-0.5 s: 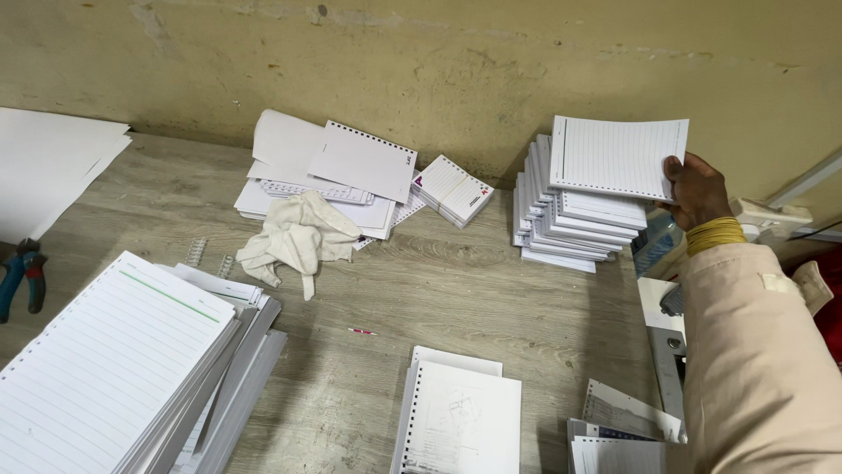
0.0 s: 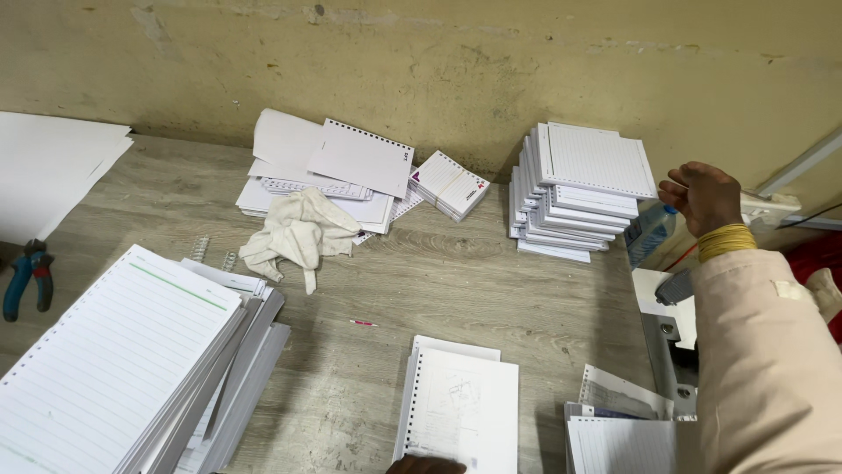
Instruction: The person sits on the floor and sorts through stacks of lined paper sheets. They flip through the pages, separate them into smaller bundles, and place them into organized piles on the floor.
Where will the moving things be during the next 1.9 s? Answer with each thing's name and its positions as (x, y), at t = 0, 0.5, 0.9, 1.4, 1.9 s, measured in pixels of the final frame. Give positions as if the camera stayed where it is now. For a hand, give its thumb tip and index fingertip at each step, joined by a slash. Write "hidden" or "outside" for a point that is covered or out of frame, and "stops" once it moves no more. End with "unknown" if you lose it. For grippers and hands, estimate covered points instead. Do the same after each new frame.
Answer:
punched sheet with printed diagram: (463, 416) (463, 416) (455, 416) (454, 403) outside
left hand: outside/(458, 467) outside outside outside outside
right hand: (678, 177)/(693, 178) (720, 326)/(686, 313) outside outside outside

